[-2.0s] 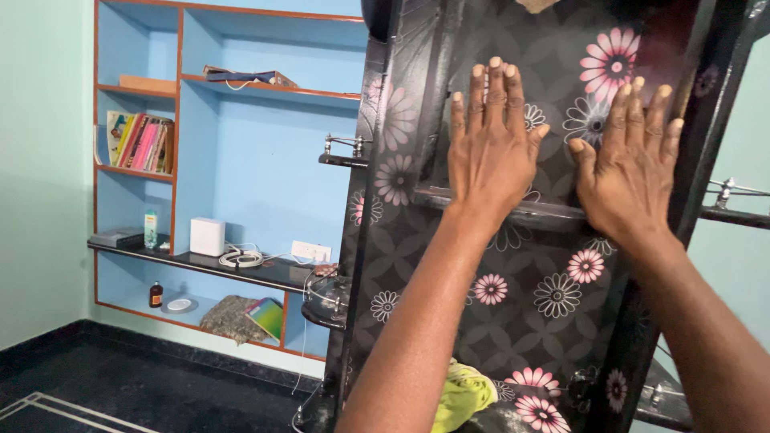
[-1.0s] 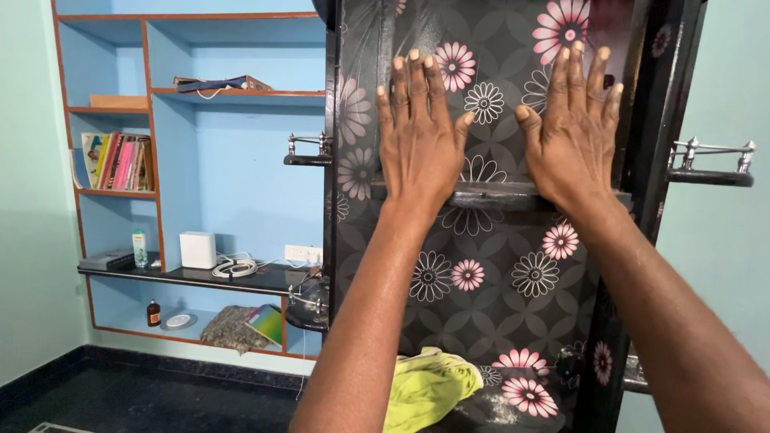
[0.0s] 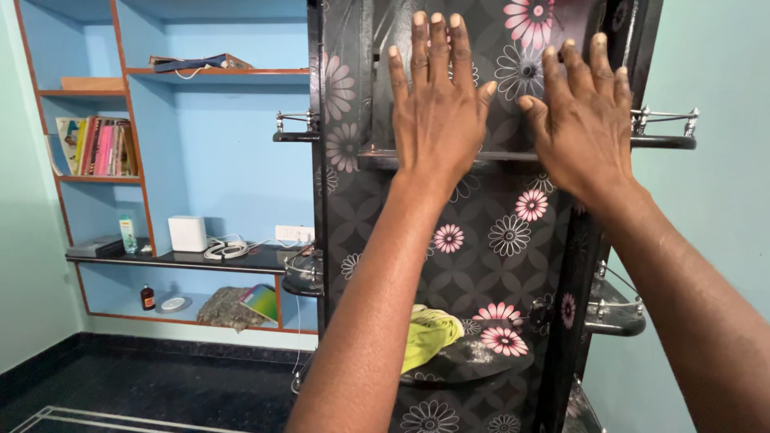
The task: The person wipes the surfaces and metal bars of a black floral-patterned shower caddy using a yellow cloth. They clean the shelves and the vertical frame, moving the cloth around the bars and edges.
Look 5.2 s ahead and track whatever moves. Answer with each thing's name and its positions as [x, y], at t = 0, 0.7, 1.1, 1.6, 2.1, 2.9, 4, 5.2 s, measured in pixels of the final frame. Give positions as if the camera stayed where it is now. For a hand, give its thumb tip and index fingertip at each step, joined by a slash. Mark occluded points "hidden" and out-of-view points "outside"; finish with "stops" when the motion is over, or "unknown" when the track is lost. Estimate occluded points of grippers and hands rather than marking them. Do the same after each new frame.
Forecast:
yellow cloth: [428, 336] [428, 336] [431, 325] [361, 355] [334, 392] [410, 337] [480, 347] [458, 352]
left hand: [492, 83]/[451, 17] [469, 190]/[457, 140] [434, 332]/[423, 315] [364, 302]/[378, 323] [312, 335]/[321, 345] [378, 323]/[380, 310] [457, 354]/[443, 342] [443, 380]/[435, 349]
right hand: [524, 100]/[551, 47] [490, 194]/[505, 144] [475, 313]/[470, 295] [420, 300]/[424, 290] [393, 323]/[394, 334] [399, 335]/[412, 311] [467, 340]/[463, 317] [455, 385]/[462, 357]

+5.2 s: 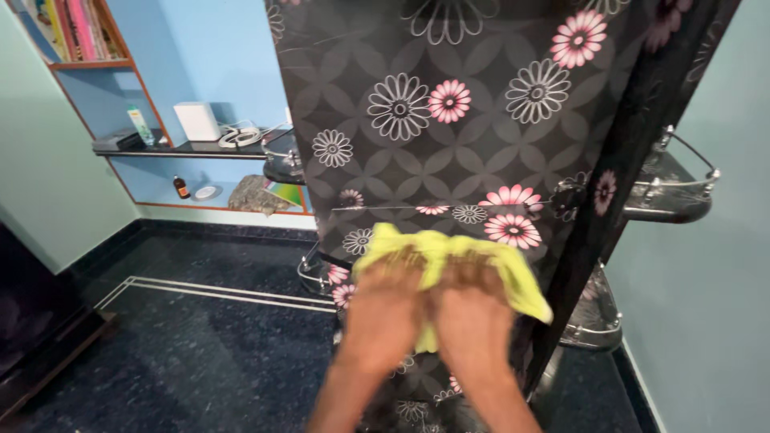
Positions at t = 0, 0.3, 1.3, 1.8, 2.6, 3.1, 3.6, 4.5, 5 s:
yellow cloth: [443, 267] [386, 282] [417, 279] [388, 332] [474, 361] [378, 355] [470, 346] [382, 355] [477, 355]
left hand: [423, 298]/[417, 264] [372, 285]/[350, 243] [398, 300]/[399, 265] [365, 373]/[364, 341] [477, 427]/[466, 381] [368, 391]/[367, 365] [467, 376]/[465, 347] [390, 389]/[375, 357] [482, 374]/[476, 343]
right hand: [439, 301]/[450, 270] [375, 272]/[376, 239] [441, 290]/[462, 261] [375, 368]/[384, 337] [478, 381]/[485, 360] [372, 383]/[383, 358] [473, 358]/[491, 338] [388, 370]/[396, 343] [493, 370]/[509, 343]

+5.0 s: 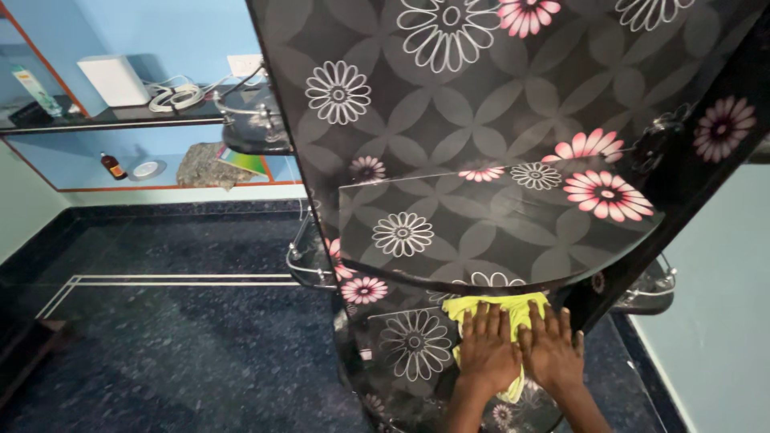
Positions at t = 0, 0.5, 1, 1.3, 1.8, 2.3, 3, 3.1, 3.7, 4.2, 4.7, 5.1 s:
yellow cloth: [505, 322] [493, 330] [420, 339] [439, 347] [429, 343] [429, 338] [484, 330] [495, 332] [434, 350] [424, 324] [469, 328] [497, 341]
left hand: [518, 344]/[504, 310] [502, 363]/[489, 329] [426, 382]/[422, 346] [418, 384]/[411, 341] [423, 368]/[417, 338] [430, 369]/[419, 337] [505, 358]/[492, 340] [512, 377]/[502, 351] [444, 376]/[430, 351] [427, 349]/[416, 320] [476, 363]/[469, 334] [505, 385]/[501, 365]
right hand: [524, 335]/[537, 304] [514, 350]/[533, 325] [439, 369]/[459, 346] [407, 352]/[417, 330] [421, 339]/[424, 318] [428, 352]/[426, 319] [492, 342]/[496, 320] [499, 358]/[508, 342] [442, 382]/[437, 352] [415, 342]/[415, 308] [473, 336]/[475, 305] [500, 345]/[512, 318]

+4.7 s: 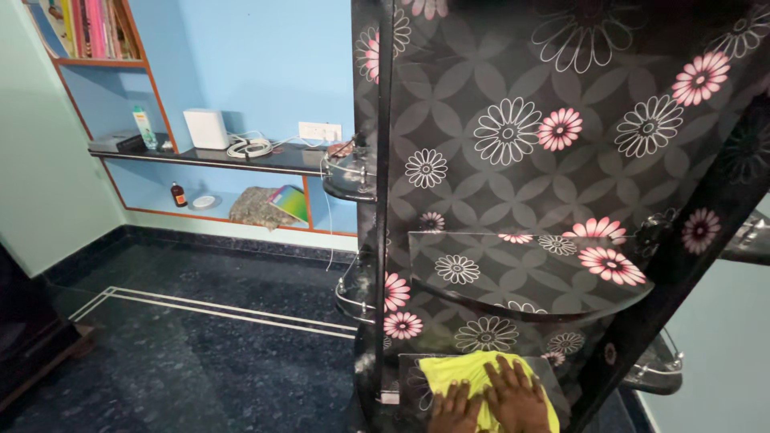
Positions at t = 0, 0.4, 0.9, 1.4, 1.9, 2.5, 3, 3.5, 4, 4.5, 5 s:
yellow cloth: [481, 380] [507, 395] [458, 402] [399, 401] [304, 358] [338, 232] [343, 203] [328, 177] [329, 187] [338, 196] [356, 210]
left hand: [485, 415]/[481, 386] outside/[509, 419] [435, 421]/[434, 401] [399, 416]/[389, 387] [273, 354]/[271, 358] [300, 235]/[280, 204] [317, 210]/[307, 181] [312, 168]/[307, 147] [308, 178]/[319, 162] [332, 175]/[342, 157] [350, 226]/[348, 190]
right hand: [485, 388]/[489, 359] [509, 399]/[522, 375] [460, 402]/[470, 384] [397, 375]/[398, 359] [315, 326]/[324, 321] [330, 233]/[335, 204] [335, 217]/[331, 196] [335, 184]/[337, 164] [315, 205]/[318, 189] [324, 213]/[329, 190] [351, 224]/[359, 190]

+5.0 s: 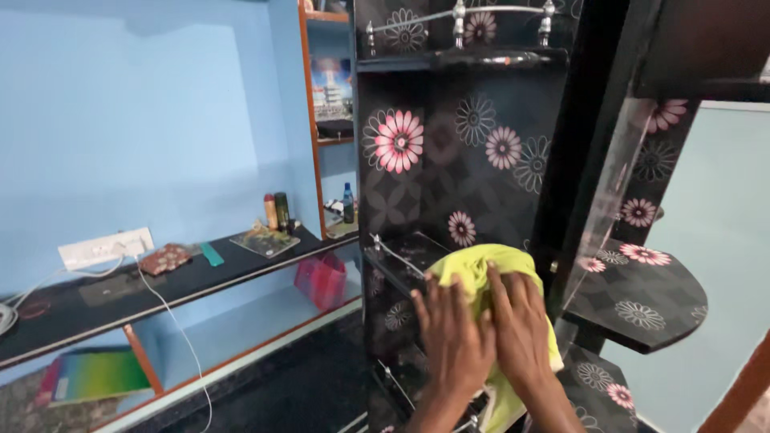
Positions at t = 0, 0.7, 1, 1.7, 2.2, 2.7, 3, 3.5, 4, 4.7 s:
yellow cloth: [491, 295] [433, 327] [378, 293] [359, 256] [382, 262] [415, 262] [412, 258] [419, 250] [383, 256] [450, 281]
left hand: [484, 315]/[452, 282] [426, 343]/[399, 315] [364, 319]/[352, 289] [328, 284]/[333, 266] [345, 258]/[353, 247] [406, 248]/[405, 241] [408, 230]/[413, 228] [415, 237]/[414, 238] [426, 259]/[428, 256] [452, 282]/[484, 281]
right hand: [491, 313]/[493, 273] [435, 365]/[430, 331] [369, 327]/[374, 292] [367, 268]/[382, 237] [376, 273]/[397, 245] [385, 290]/[394, 256] [375, 299]/[382, 259] [369, 287]/[381, 253] [367, 294]/[380, 264] [384, 300]/[403, 274]

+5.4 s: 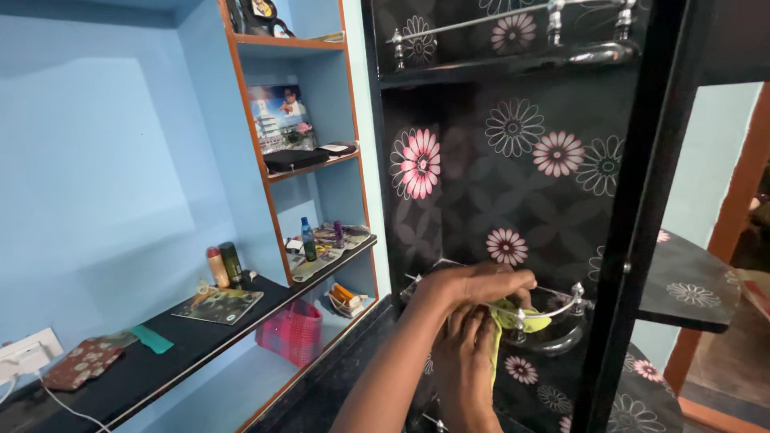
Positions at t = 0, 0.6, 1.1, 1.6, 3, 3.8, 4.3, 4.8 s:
yellow cloth: [505, 318] [496, 325] [481, 325] outside [490, 298] [476, 304] [467, 307] [467, 310]
left hand: [527, 285]/[527, 315] [526, 294]/[526, 309] [512, 289]/[514, 273] [503, 302]/[505, 278] [398, 291]/[402, 271] [386, 301]/[387, 278] [389, 308]/[394, 288] [405, 326]/[407, 292]
right hand: [449, 337]/[462, 304] [456, 352]/[453, 316] [466, 368]/[459, 336] outside/[593, 428] [449, 264]/[450, 246] [433, 284]/[425, 278] [439, 283]/[415, 290] [433, 282]/[421, 282]

